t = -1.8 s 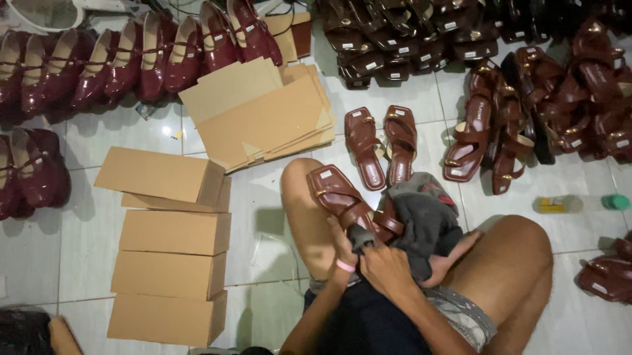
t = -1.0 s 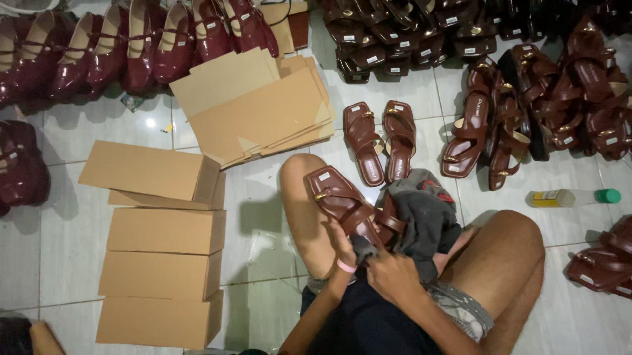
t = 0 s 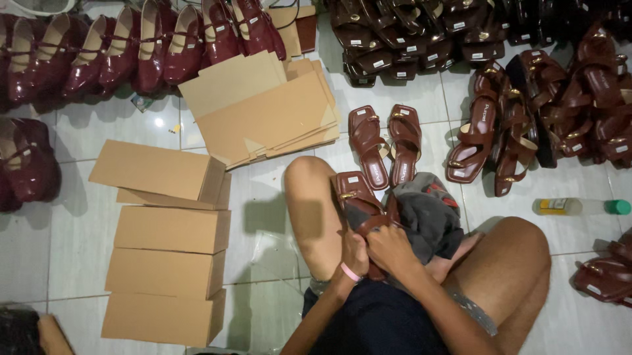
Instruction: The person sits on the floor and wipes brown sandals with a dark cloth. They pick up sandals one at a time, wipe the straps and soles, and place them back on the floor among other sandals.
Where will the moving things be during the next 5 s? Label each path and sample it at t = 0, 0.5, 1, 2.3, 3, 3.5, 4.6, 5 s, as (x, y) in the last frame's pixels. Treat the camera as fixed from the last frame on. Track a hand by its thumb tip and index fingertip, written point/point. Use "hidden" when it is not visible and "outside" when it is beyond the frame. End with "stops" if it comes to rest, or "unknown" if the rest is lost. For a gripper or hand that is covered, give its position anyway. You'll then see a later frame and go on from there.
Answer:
brown sandal with gold toe ornament: (360, 214) (364, 220) (367, 220) (370, 227) (371, 206) (359, 200) (414, 194) (410, 196)
dark gray cloth: (428, 215) (427, 220) (427, 220) (428, 220) (428, 223) (429, 218) (437, 221) (437, 225)
left hand: (358, 233)/(360, 212) (340, 222)/(355, 206) (347, 228)/(364, 211) (343, 233)/(378, 227) (350, 208)/(373, 206) (350, 208)/(341, 186) (405, 204)/(402, 187) (399, 205)/(399, 188)
right hand: (369, 241)/(377, 243) (387, 269)/(392, 265) (388, 272)/(396, 269) (413, 254)/(414, 251) (386, 289)/(398, 277) (374, 266)/(385, 262) (423, 242)/(429, 242) (408, 252)/(413, 254)

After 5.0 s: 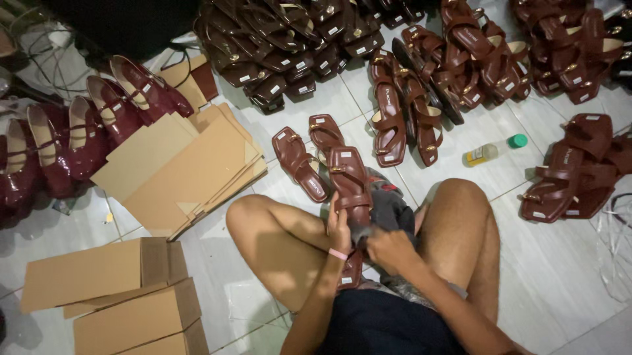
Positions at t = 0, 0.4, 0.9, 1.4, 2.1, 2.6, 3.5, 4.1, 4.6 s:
brown sandal with gold toe ornament: (352, 193) (349, 198) (353, 200) (356, 197) (364, 214) (368, 224) (369, 255) (392, 267) (416, 267)
dark gray cloth: (387, 209) (387, 212) (388, 218) (386, 212) (397, 220) (404, 229) (381, 204) (440, 183) (436, 177)
left hand: (345, 205)/(341, 189) (340, 202)/(339, 189) (346, 203)/(354, 201) (355, 210)/(358, 202) (367, 232)/(359, 212) (371, 249)/(356, 222) (358, 275)/(360, 258) (374, 287)/(372, 253) (394, 290)/(393, 253)
right hand: (372, 245)/(377, 244) (389, 259)/(397, 255) (386, 266)/(391, 257) (378, 230)/(389, 221) (390, 243)/(398, 232) (391, 249)/(400, 241) (413, 250)/(420, 248) (507, 160)/(526, 164) (501, 150)/(534, 147)

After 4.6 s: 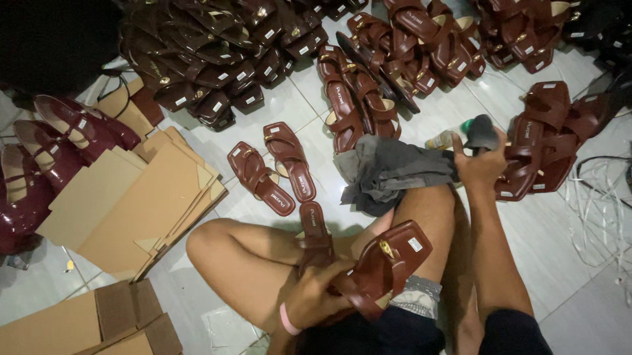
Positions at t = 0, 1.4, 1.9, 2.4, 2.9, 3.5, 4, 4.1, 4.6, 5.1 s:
brown sandal with gold toe ornament: (377, 274) (355, 247) (357, 246) (359, 253) (361, 255) (363, 257) (364, 261) (364, 262) (363, 260) (369, 253)
dark gray cloth: (397, 171) (402, 168) (398, 171) (397, 196) stops
clear bottle with green cap and yellow label: (449, 138) (473, 151) (427, 159) stops
left hand: (358, 301)/(354, 263) (345, 259)/(347, 240) (349, 262)/(348, 238) (356, 264)/(353, 243) (356, 265)/(355, 243) (359, 268)/(358, 243) (363, 275)/(357, 241) stops
right hand: (454, 135)/(487, 128) (510, 132)/(517, 144) (476, 172)/(479, 167) (410, 261)/(418, 256) (417, 264)/(424, 261) (412, 258)/(419, 258) (405, 247)/(409, 240) (407, 246)/(410, 240) (405, 250)/(411, 244) (405, 267)/(412, 259)

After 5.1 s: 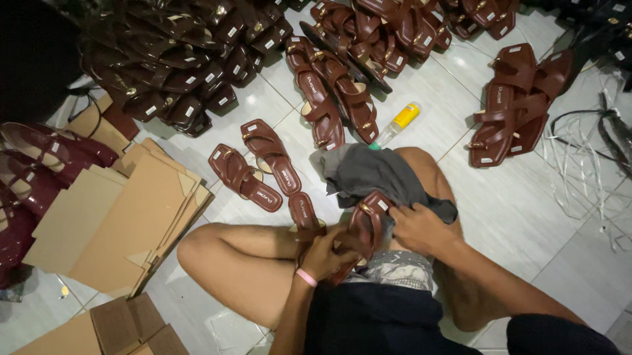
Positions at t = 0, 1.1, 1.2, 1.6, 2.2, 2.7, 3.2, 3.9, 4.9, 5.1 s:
brown sandal with gold toe ornament: (359, 235) (358, 234) (360, 230) (357, 230) (355, 230) (347, 222) (341, 226) (339, 226) (365, 232) (367, 233)
dark gray cloth: (379, 177) (365, 157) (362, 154) (372, 145) (396, 143) (416, 157) (548, 249) (492, 178) (471, 215) (469, 216)
clear bottle with green cap and yellow label: (395, 126) (422, 106) (423, 105) (449, 102) (479, 105) (496, 157) outside (527, 100) (430, 98) (430, 98)
left hand: (356, 257)/(347, 227) (355, 251)/(353, 230) (357, 250)/(355, 228) (355, 250)/(354, 227) (354, 245)/(347, 223) (345, 243)/(339, 214) (347, 239)/(325, 209) (336, 243)/(326, 216) (358, 245)/(355, 221) (360, 249)/(357, 220)
right hand: (397, 244)/(403, 235) (390, 128)/(382, 121) (387, 128)/(380, 129) (424, 124)/(422, 119) (457, 109)/(474, 106) (500, 156)/(511, 155) outside (547, 112)/(528, 109) (415, 256)/(419, 242) (406, 252)/(407, 238)

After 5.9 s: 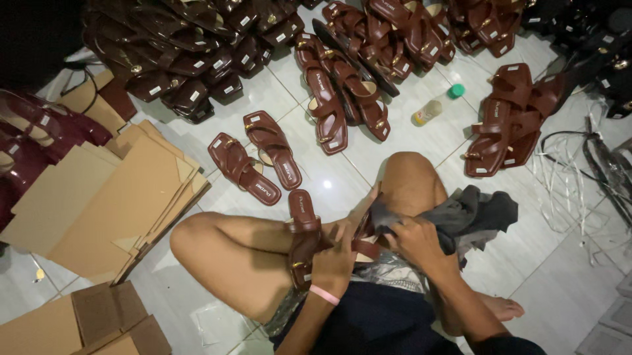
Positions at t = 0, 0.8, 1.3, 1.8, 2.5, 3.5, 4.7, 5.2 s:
brown sandal with gold toe ornament: (362, 235) (361, 232) (361, 239) (365, 238) (377, 242) (360, 230) (309, 143) (309, 143)
brown sandal with gold toe ornament: (304, 238) (304, 238) (304, 238) (304, 238) (304, 238) (304, 238) (365, 253) (361, 234)
dark gray cloth: (462, 219) (462, 229) (470, 221) (464, 228) (467, 221) (475, 217) (456, 221) (459, 239)
left hand: (355, 252)/(347, 223) (351, 253)/(344, 226) (352, 251)/(354, 238) (351, 257)/(353, 249) (355, 262)/(359, 238) (346, 240)/(345, 227) (333, 236)/(347, 226) (326, 210)/(310, 187)
right hand: (390, 234)/(394, 225) (393, 275)/(393, 262) (382, 240)/(390, 230) (408, 278)/(414, 270) (418, 260)/(425, 247) (436, 202)/(437, 213) (387, 254)/(376, 235) (390, 251)/(386, 241)

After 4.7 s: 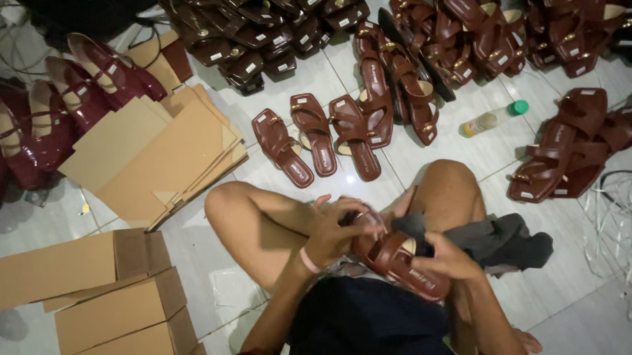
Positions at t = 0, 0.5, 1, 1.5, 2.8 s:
brown sandal with gold toe ornament: (393, 255) (391, 236) (386, 232) (367, 223) (366, 227)
dark gray cloth: (494, 244) (494, 262) (488, 265) (487, 271) (476, 277)
left hand: (362, 232)/(379, 225) (360, 205)/(347, 179) (359, 216)/(391, 193) (350, 209)/(372, 206) (351, 233)/(372, 213)
right hand: (412, 261)/(403, 240) (415, 259)/(413, 249) (408, 257)/(407, 253) (403, 275)/(400, 262) (377, 249)/(385, 250)

